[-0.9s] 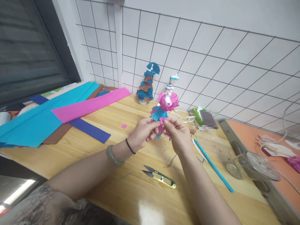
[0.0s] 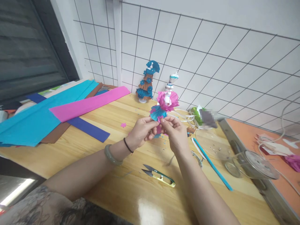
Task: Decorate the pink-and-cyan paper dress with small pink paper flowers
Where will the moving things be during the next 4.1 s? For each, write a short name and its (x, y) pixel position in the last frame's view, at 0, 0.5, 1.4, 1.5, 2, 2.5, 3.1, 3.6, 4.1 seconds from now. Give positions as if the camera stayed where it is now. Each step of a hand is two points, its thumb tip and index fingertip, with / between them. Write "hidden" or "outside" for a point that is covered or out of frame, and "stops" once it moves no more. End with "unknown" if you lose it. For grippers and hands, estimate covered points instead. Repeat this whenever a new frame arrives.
left hand: (161, 123)/(157, 127) (160, 118)/(156, 127) (162, 119)/(157, 125) (162, 120)/(157, 125) (162, 120)/(158, 125) (159, 120)/(156, 124) (156, 122)/(152, 124) (141, 111)/(141, 122) unknown
right hand: (162, 119)/(164, 121) (162, 120)/(165, 121) (167, 118)/(165, 122) (167, 119)/(165, 122) (167, 119)/(165, 122) (167, 119)/(165, 121) (176, 117)/(173, 123) (175, 118)/(172, 127) (161, 136)/(162, 136)

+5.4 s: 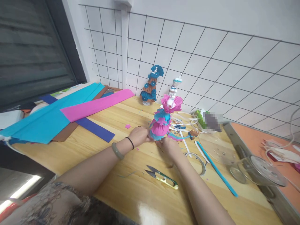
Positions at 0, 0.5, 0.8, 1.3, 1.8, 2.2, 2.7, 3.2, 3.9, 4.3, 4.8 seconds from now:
left hand: (155, 141)/(149, 136) (154, 137)/(148, 134) (152, 136)/(147, 134) (153, 136)/(148, 133) (152, 135)/(147, 134) (152, 134)/(149, 134) (151, 135)/(148, 134) (150, 134)/(147, 135) (145, 131)/(144, 133) stops
right hand: (158, 141)/(160, 144) (158, 141)/(159, 143) (158, 141)/(160, 143) (158, 142)/(159, 143) (156, 142)/(158, 143) (155, 142)/(157, 142) (155, 142)/(156, 143) (155, 142)/(155, 141) (157, 140)/(154, 142) (157, 140)/(154, 142) (158, 141)/(157, 146)

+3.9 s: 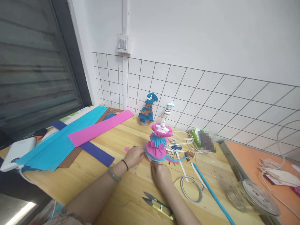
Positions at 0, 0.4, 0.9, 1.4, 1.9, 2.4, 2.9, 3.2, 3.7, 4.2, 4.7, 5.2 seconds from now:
left hand: (143, 153)/(143, 155) (143, 154)/(142, 156) (143, 153)/(142, 157) (144, 150)/(141, 156) (142, 144)/(141, 154) (139, 141)/(142, 145) (140, 141)/(142, 146) (140, 141)/(142, 146) (141, 142)/(143, 147) (141, 141)/(143, 147) (140, 141)/(142, 146) (127, 130)/(130, 133)
right hand: (154, 164)/(152, 164) (154, 163)/(152, 165) (155, 164)/(155, 170) (157, 166)/(159, 172) (158, 174)/(167, 184) (160, 177)/(163, 179) (164, 150)/(171, 149) (163, 147)/(170, 146) (163, 146)/(168, 146) (163, 147)/(169, 146) (168, 151)/(172, 150) (167, 194)/(171, 198)

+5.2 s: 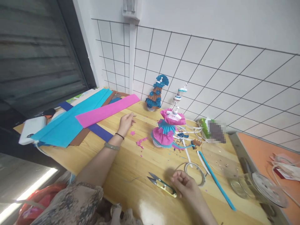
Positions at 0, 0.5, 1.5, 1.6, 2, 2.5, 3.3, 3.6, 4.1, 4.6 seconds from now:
narrow folded cyan paper strip: (216, 180) (216, 180) (216, 180) (216, 180) (216, 178) (226, 181) (177, 179) (176, 175) (176, 183) (173, 178)
left hand: (133, 114)/(136, 118) (134, 134)/(132, 133) (134, 132)/(134, 127) (134, 133)/(134, 129) (136, 126)/(136, 125) (160, 146)/(153, 151) (179, 178)/(176, 171) (179, 178)/(177, 179) (180, 178)/(175, 181) (179, 170)/(172, 178)
right hand: (172, 177)/(174, 180) (176, 185)/(177, 192) (177, 184)/(179, 191) (178, 184)/(179, 191) (214, 184)/(214, 187) (225, 190)/(224, 191) (176, 188)/(174, 186) (178, 190)/(174, 180) (178, 182)/(175, 182) (170, 183)/(170, 183)

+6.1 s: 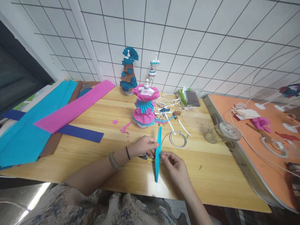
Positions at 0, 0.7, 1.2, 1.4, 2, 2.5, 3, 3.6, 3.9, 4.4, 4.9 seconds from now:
narrow folded cyan paper strip: (158, 154) (155, 157) (155, 158) (155, 159) (150, 160) (152, 159) (154, 159) (154, 156) (158, 154) (160, 144) (160, 141)
left hand: (162, 145)/(158, 150) (158, 151)/(162, 150) (158, 151)/(162, 149) (159, 152)/(161, 151) (158, 142)/(155, 149) (158, 140)/(155, 145) (160, 150)/(159, 144) (160, 148)/(158, 143) (159, 155)/(160, 147) (159, 151)/(158, 146) (159, 150)/(158, 146)
right hand: (162, 155)/(160, 157) (162, 143)/(162, 145) (164, 141)/(164, 145) (164, 141)/(165, 146) (162, 144)/(162, 149) (165, 139)/(161, 143) (162, 141)/(164, 144) (161, 143)/(161, 142) (167, 140)/(167, 141) (162, 143)/(161, 142) (163, 142)/(162, 142)

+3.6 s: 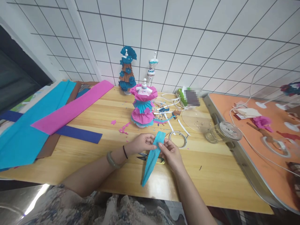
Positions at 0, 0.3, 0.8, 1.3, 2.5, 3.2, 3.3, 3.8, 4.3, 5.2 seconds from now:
pink-and-cyan paper dress on a small mannequin: (143, 106) (143, 106) (143, 106) (143, 106) (143, 106) (142, 106) (142, 105) (143, 98) (138, 93) (132, 94)
narrow folded cyan paper strip: (153, 157) (157, 155) (159, 144) (160, 142) (150, 152) (81, 120) (87, 118) (98, 121) (101, 122) (99, 120)
left hand: (159, 149)/(157, 144) (158, 156)/(159, 148) (158, 152)/(157, 146) (158, 151)/(158, 147) (138, 158)/(140, 158) (80, 125)/(86, 117) (87, 121)/(91, 113) (99, 122)/(101, 118) (102, 123)/(105, 118) (101, 119)/(103, 115)
right hand: (160, 143)/(160, 143) (166, 140)/(167, 142) (161, 144)/(160, 143) (162, 142)/(161, 143) (171, 142)/(166, 137) (136, 130)/(137, 124) (136, 128)/(136, 123) (139, 120)/(136, 116) (134, 115)/(133, 112) (133, 133)/(129, 132)

